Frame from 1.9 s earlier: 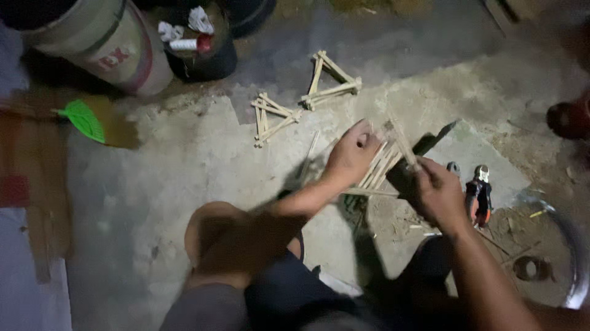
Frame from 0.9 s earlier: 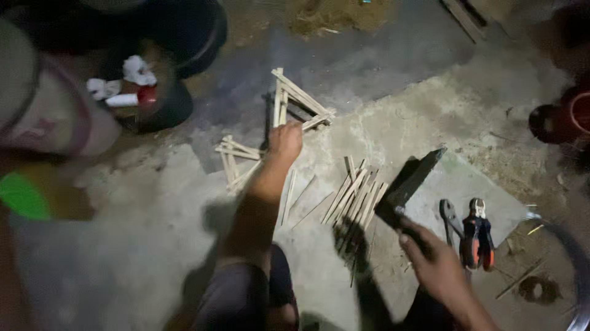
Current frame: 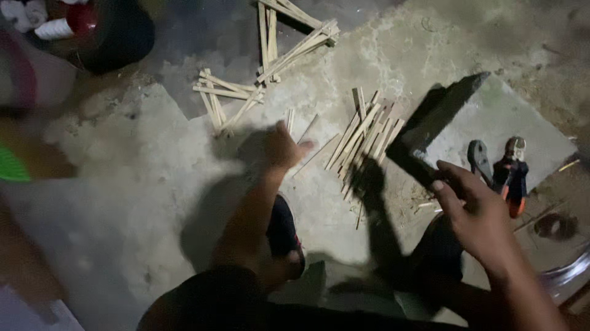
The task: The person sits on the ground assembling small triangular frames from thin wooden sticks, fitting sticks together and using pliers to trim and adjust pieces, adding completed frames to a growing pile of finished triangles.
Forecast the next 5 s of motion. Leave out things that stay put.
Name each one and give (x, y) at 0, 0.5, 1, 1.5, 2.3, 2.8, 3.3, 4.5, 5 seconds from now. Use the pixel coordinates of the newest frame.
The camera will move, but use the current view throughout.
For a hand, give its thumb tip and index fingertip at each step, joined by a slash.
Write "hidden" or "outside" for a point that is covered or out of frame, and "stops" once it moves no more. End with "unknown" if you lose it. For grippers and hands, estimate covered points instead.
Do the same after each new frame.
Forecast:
thin wooden stick: (307, 130) (312, 137) (407, 159) (400, 162) (466, 145) (513, 216) stops
thin wooden stick: (290, 124) (309, 138) (399, 156) (390, 154) (443, 129) (459, 78) (360, 140) (373, 129) (374, 138)
thin wooden stick: (315, 155) (307, 140) (396, 165) (376, 168) (408, 138) (371, 169) (321, 97) (311, 188) (314, 208)
left hand: (313, 140)/(283, 118) (314, 151)/(307, 145) (395, 164)/(403, 151) (375, 169)/(371, 166) (402, 130)/(408, 132) (368, 112)/(377, 95) (316, 87)/(322, 74) (322, 97)/(330, 80) (338, 116)/(340, 107)
right hand: (439, 186)/(441, 167) (434, 175)/(437, 152) (403, 141)/(394, 137) (386, 155)/(382, 155) (442, 131)/(441, 132) (438, 83)/(436, 73) (344, 165)/(347, 160) (368, 133)/(357, 126) (368, 139)/(361, 134)

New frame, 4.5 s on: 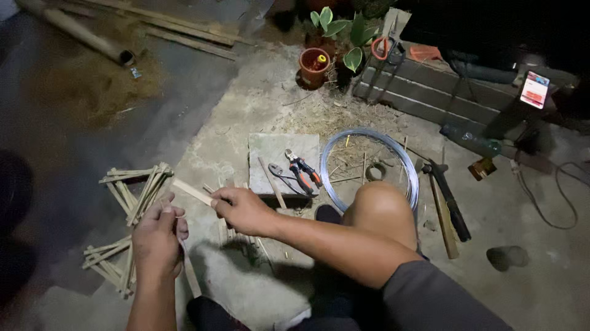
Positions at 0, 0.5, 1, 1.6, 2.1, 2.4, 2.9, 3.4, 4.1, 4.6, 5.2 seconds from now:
thin wooden stick: (205, 199) (207, 202) (228, 206) (258, 219) (259, 220) (255, 216) (257, 218) (254, 221) (255, 225) (253, 230) (253, 231)
thin wooden stick: (187, 262) (195, 271) hidden hidden hidden hidden hidden hidden hidden hidden hidden
left hand: (169, 205)/(173, 193) (186, 208)/(189, 202) (206, 204)/(213, 200) (219, 194)/(220, 189) (223, 194)/(224, 188) (227, 200)/(225, 187) (228, 202)/(229, 194) (227, 201)/(224, 188) (231, 200)/(228, 193) (238, 204)/(222, 184) (238, 205)/(236, 208)
right hand: (213, 203)/(210, 205) (214, 206)/(212, 207) (230, 207)/(228, 208) (236, 204)/(230, 199) (239, 207)/(233, 197) (237, 204)/(231, 194) (237, 207)/(229, 196) (237, 209)/(229, 193) (237, 207)/(231, 195) (236, 193)/(238, 193) (236, 197)/(238, 195)

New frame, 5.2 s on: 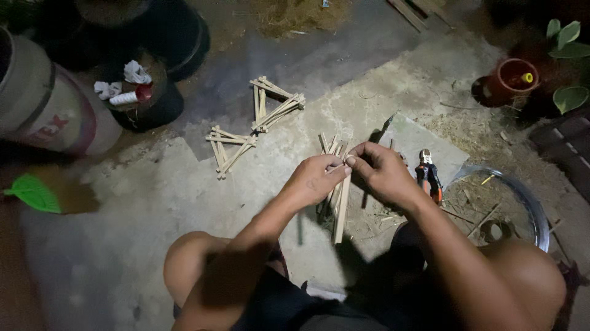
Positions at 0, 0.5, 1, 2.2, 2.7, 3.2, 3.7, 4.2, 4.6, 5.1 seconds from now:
thin wooden stick: (343, 200) (342, 196) (342, 203) (332, 176) (328, 186) (335, 193) (331, 207) (335, 203) (337, 199) (341, 204)
short piece of thin wire: hidden hidden hidden hidden hidden hidden (357, 184) (351, 168) stops
left hand: (348, 170)/(340, 170) (344, 164)/(341, 173) (345, 170)/(337, 178) (329, 148)/(322, 156) (329, 161)/(322, 166) (335, 164)/(329, 168) (333, 178)/(328, 185) (335, 170)/(332, 177) (338, 167)/(334, 174) (344, 172)/(338, 180)
right hand: (350, 161)/(350, 161) (358, 154)/(350, 152) (351, 158)/(349, 160) (373, 249)/(364, 223) (369, 252)/(370, 251) (540, 135)/(519, 136) (359, 184)/(363, 184) (357, 169)/(360, 176) (363, 165)/(359, 162) (366, 163)/(361, 160)

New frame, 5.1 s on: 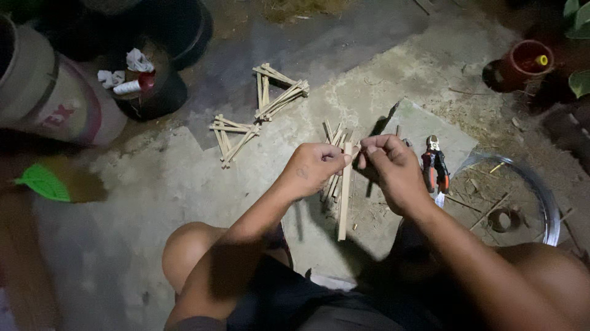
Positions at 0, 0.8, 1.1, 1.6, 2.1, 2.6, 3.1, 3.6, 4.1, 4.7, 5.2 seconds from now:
thin wooden stick: (345, 191) (340, 195) (339, 195) (338, 198) (337, 201) (336, 202) (335, 202) (332, 212) (326, 216) (327, 204) (325, 211)
short piece of thin wire: (357, 152) (355, 161) (355, 162) (354, 166) (354, 166) (354, 166) (354, 168) (355, 177) (356, 183) (356, 176) (353, 182)
left hand: (348, 158)/(342, 168) (346, 162)/(344, 173) (346, 164)/(346, 175) (345, 170)/(343, 177) (348, 171)/(348, 180) (348, 168)/(348, 181) (347, 169)/(346, 181) (346, 174)/(346, 182) (352, 192)/(340, 199) (345, 174)/(344, 180) (342, 174)/(343, 183)
right hand: (370, 149)/(365, 146) (355, 162)/(360, 157) (352, 164)/(353, 157) (354, 166)/(354, 161) (351, 168)/(353, 164) (349, 168)/(351, 165) (352, 170)/(353, 166) (360, 183)/(360, 186) (356, 173)/(363, 165) (364, 178)/(363, 176) (360, 191)/(355, 187)

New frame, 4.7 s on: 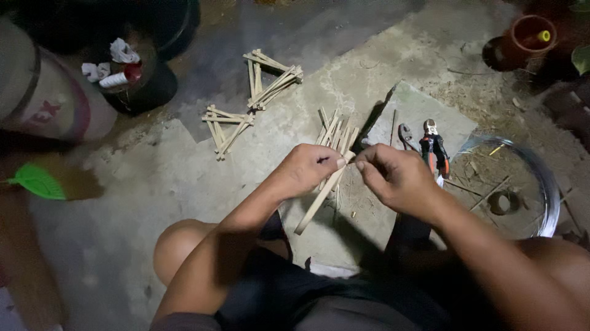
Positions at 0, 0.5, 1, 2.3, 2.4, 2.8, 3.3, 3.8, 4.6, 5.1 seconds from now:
thin wooden stick: (324, 193) (323, 200) (323, 206) (321, 200) (326, 190) (330, 185) (333, 191) (330, 187) (330, 191) (324, 193)
short piece of thin wire: (353, 164) (350, 170) (350, 176) (341, 163) (345, 152) (345, 144) (343, 146) (343, 147) (344, 153) (340, 150)
left hand: (342, 162)/(341, 168) (338, 163)/(340, 171) (339, 165)/(340, 177) (342, 168)/(337, 170) (346, 154)/(340, 156) (342, 145)/(340, 145) (344, 151)/(341, 146) (342, 150)/(341, 146) (345, 156)/(344, 155) (341, 156)/(338, 157)
right hand: (361, 166)/(360, 164) (358, 179)/(353, 175) (359, 184)/(356, 184) (352, 169)/(352, 164) (356, 154)/(356, 152) (355, 146)/(354, 148) (356, 146)/(355, 146) (355, 151)/(355, 146) (355, 157)/(356, 156) (346, 154)/(353, 154)

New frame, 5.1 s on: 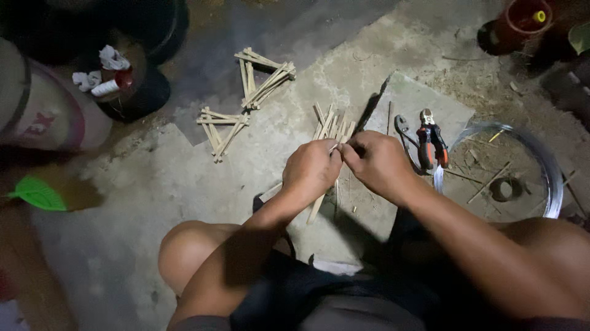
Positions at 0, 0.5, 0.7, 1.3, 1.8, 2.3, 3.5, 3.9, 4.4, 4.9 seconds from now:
thin wooden stick: (324, 189) hidden hidden hidden hidden (317, 196) (308, 179) (311, 177) (314, 182) (319, 185)
short piece of thin wire: (337, 145) hidden hidden hidden (345, 144) (337, 141) (346, 148) (369, 160) (371, 171) (376, 181)
orange and black cutting pliers: (431, 140) (431, 140) (431, 140) (431, 140) (431, 140) (431, 140) (429, 130) (435, 124) (365, 151) (358, 154)
left hand: (338, 151)/(336, 152) (335, 151)/(334, 154) (335, 152)/(333, 152) (333, 161)/(334, 156) (338, 153)/(332, 153) (334, 145)/(331, 149) (321, 138)/(318, 140) (322, 141)/(317, 142) (323, 146)/(322, 145) (329, 149)/(326, 151)
right hand: (344, 150)/(350, 149) (338, 149)/(348, 154) (340, 145)/(351, 151) (344, 152)/(353, 150) (348, 142)/(351, 154) (352, 159)/(344, 141) (417, 129)/(440, 131) (426, 134)/(440, 134) (376, 176)/(374, 137) (366, 171)/(367, 132)

